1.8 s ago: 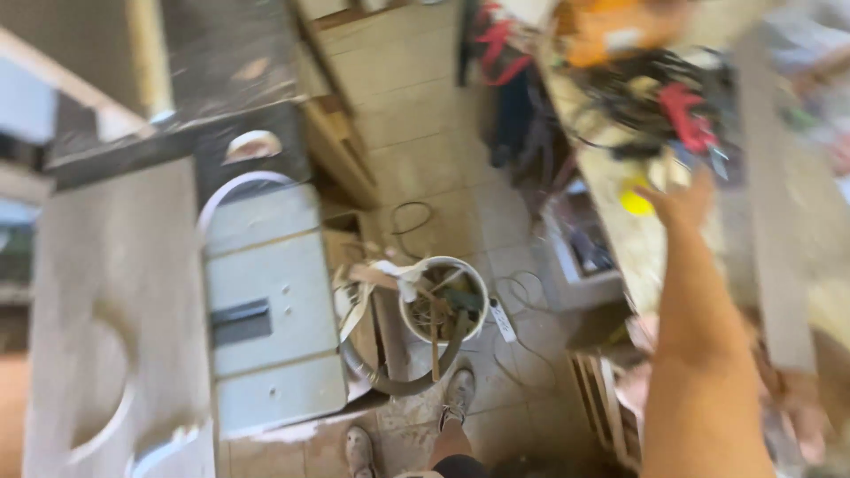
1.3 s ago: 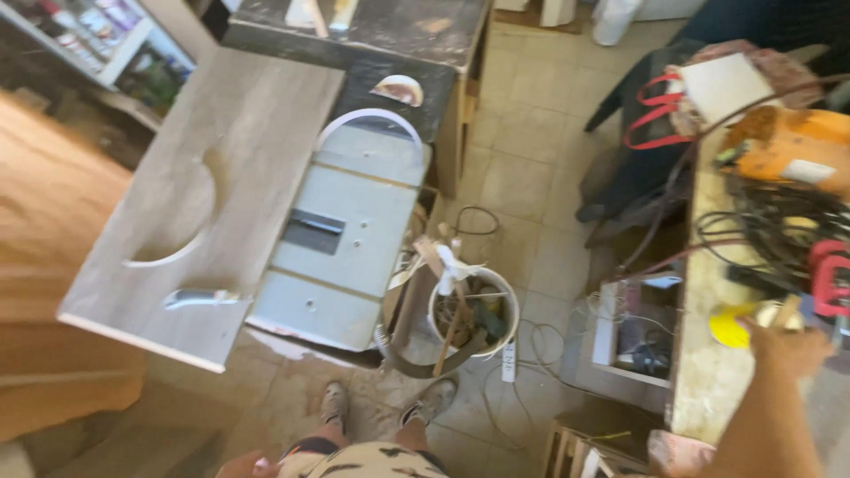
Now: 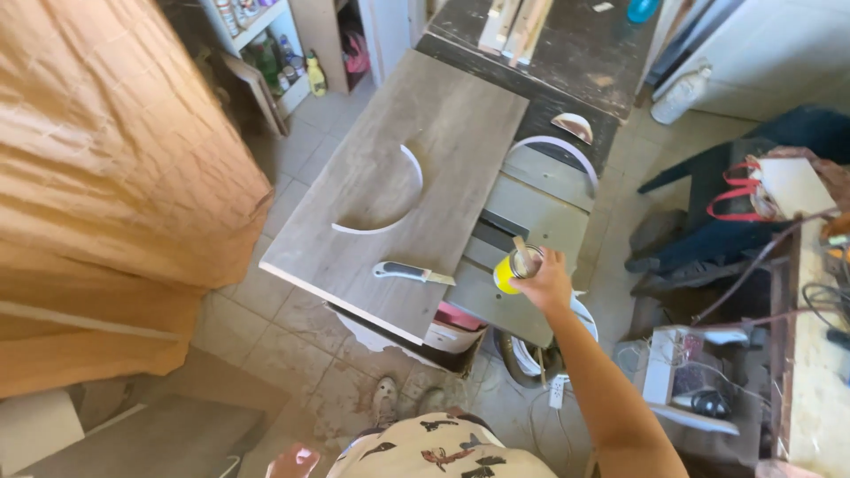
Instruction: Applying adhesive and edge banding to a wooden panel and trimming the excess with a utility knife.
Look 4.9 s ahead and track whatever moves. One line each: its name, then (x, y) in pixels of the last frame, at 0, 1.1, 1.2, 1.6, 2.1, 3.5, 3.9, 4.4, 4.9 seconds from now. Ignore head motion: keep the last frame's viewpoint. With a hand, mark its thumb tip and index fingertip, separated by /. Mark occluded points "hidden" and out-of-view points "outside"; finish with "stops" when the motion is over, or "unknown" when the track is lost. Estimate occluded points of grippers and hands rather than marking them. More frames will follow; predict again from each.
gray-brown wooden panel: (405, 186) (405, 186) (405, 186) (409, 186) (390, 179) (411, 157) (415, 154) (415, 154) (398, 183)
left hand: (321, 449)/(314, 453) (233, 317)/(233, 326) (229, 290)/(227, 300) (287, 211)/(284, 229) (269, 179)/(269, 208) (293, 141)/(294, 159) (271, 131)/(260, 136) (223, 269)/(256, 308) (222, 250)/(226, 253)
right hand: (508, 282)/(538, 251) (413, 318)/(416, 324) (417, 317)/(423, 325) (441, 295)/(450, 316) (410, 266)/(407, 278) (378, 218)/(389, 259) (261, 190)/(287, 191) (265, 316)/(304, 318) (111, 329)/(121, 328)

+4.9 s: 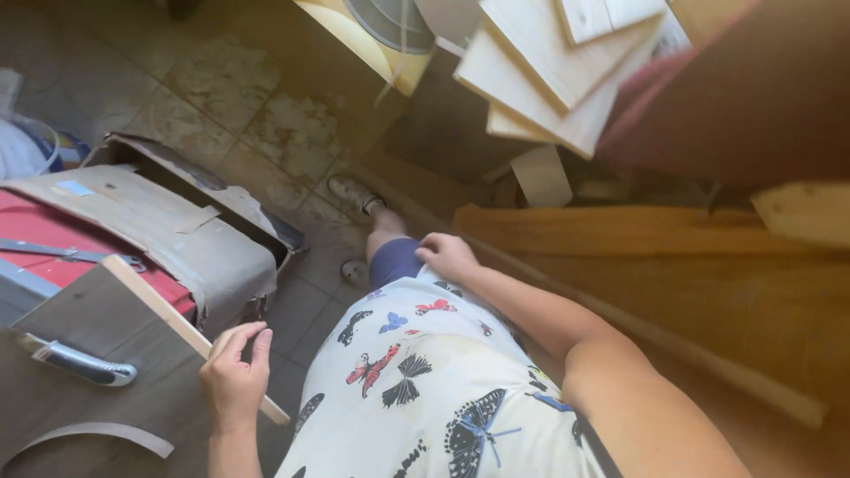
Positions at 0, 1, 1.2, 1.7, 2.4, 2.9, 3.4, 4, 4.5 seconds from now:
gray-brown wooden panel: (100, 398) (58, 456) stops
long pale wooden slat: (624, 319) (595, 332) (594, 274) (431, 199) (246, 250) (233, 337) (223, 346) (254, 354) (254, 354)
left hand: (263, 330)/(262, 325) (360, 284)/(357, 276) (363, 295)/(360, 288) (374, 300)/(354, 280) (311, 340)/(287, 354) (264, 390)/(239, 401) (237, 415)/(213, 436) outside outside
right hand: (415, 251)/(414, 251) (599, 309)/(599, 307) (563, 268)/(558, 268) (434, 191)/(433, 202) (179, 157)/(142, 166) (114, 265)/(88, 279) (64, 303)/(31, 304) outside outside

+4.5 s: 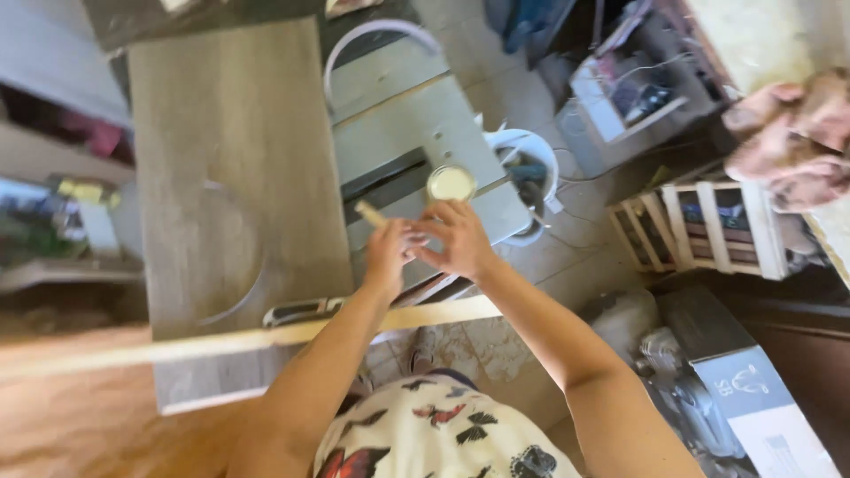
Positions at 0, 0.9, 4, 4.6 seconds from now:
yellow adhesive can: (450, 190) (439, 206) (432, 196) (432, 196)
small wooden stir stick: (373, 216) (379, 233) (365, 238) (365, 238)
left hand: (401, 217)/(411, 223) (389, 273)/(380, 260) outside outside
right hand: (406, 249)/(407, 218) (425, 205)/(426, 188) (229, 320)/(258, 292) (32, 398)/(69, 369)

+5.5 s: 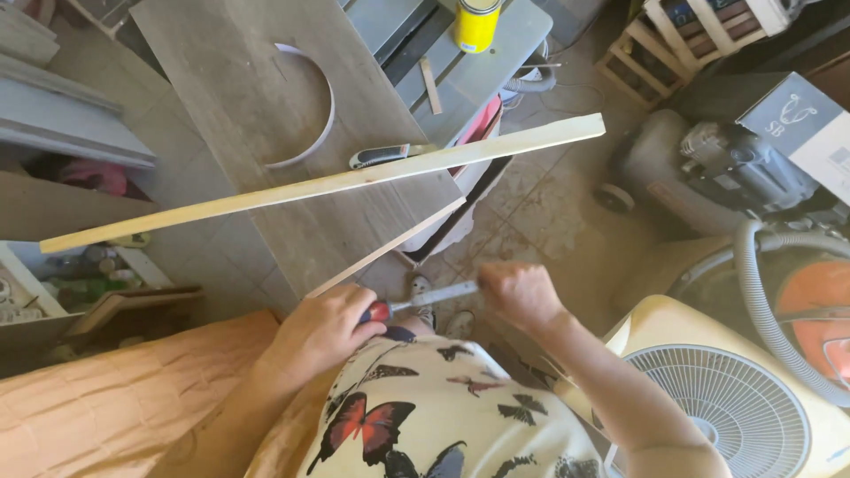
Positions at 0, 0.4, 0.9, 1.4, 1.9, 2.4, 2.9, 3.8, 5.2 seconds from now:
yellow adhesive can: (477, 23) (477, 23) (476, 19) (467, 41) (463, 46) stops
red-handled metal blade tool: (392, 308) (373, 223) (423, 66) (431, 38) (432, 43) (430, 51) (417, 35) (409, 40) (394, 71)
left hand: (380, 325)/(369, 312) (373, 242)/(355, 230) (422, 85)/(404, 85) (431, 53)/(412, 59) (430, 53)/(412, 65) (432, 54)/(414, 77) (418, 50)/(398, 57) (407, 47)/(388, 58) (405, 85)/(391, 92)
right hand: (493, 283)/(496, 290) (505, 187)/(510, 170) (485, 38)/outside (477, 42)/outside (475, 45)/outside (475, 46)/outside (475, 45)/outside (479, 45)/(455, 0) (481, 49)/(454, 10)

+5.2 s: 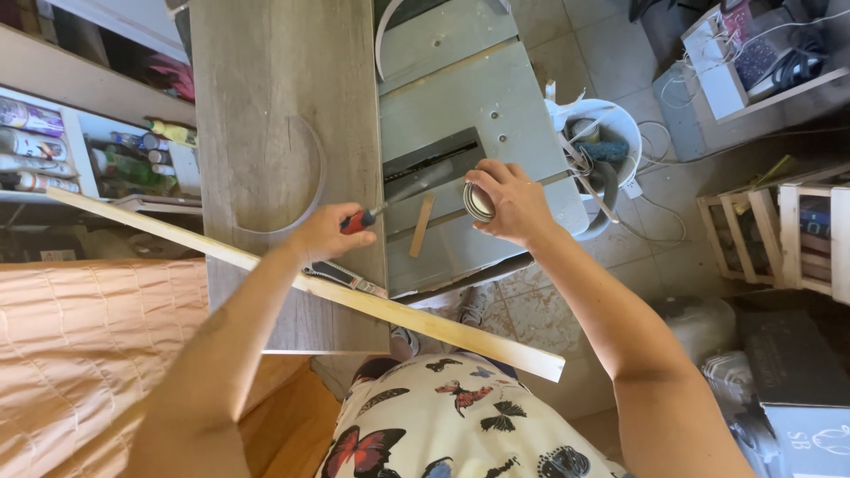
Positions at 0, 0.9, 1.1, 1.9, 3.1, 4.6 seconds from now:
round metal can lid: (481, 199) (476, 205) (476, 205) (475, 209) (563, 156) (531, 213)
red-handled metal blade tool: (372, 214) (437, 190) (436, 190) (436, 192) (436, 188) (443, 235)
left hand: (372, 237)/(360, 231) (463, 199)/(450, 200) (462, 201)/(448, 202) (463, 202)/(450, 206) (463, 200)/(447, 204) (326, 196)/(320, 175)
right hand: (479, 227)/(467, 180) (469, 222)/(459, 189) (465, 226)/(459, 191) (461, 221)/(460, 197) (547, 173)/(562, 129) (478, 350)/(475, 350)

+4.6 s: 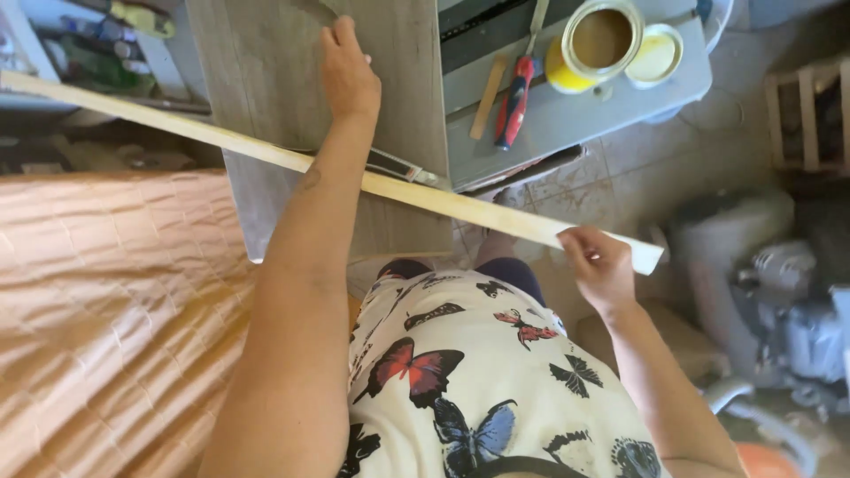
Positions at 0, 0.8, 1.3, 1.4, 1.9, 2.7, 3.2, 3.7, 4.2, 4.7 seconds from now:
curved edge banding strip: (356, 46) (397, 267) (398, 254) (396, 252) (393, 249) (413, 243) (408, 242) (407, 243) (405, 242) (413, 242)
long pale wooden slat: (339, 173) (412, 184) stops
left hand: (360, 61)/(353, 29) (367, 272)/(374, 268) (375, 260)/(378, 258) (375, 259)/(378, 257) (378, 254)/(376, 252) (391, 250)/(420, 247) stops
right hand: (565, 238)/(559, 239) (431, 268)/(431, 266) (427, 255)/(431, 257) (428, 252)/(431, 254) (428, 246)/(429, 251) (431, 245)/(432, 250) (426, 246)/(428, 244) (425, 250)/(427, 242) (422, 253)/(423, 244) (440, 253)/(448, 234)

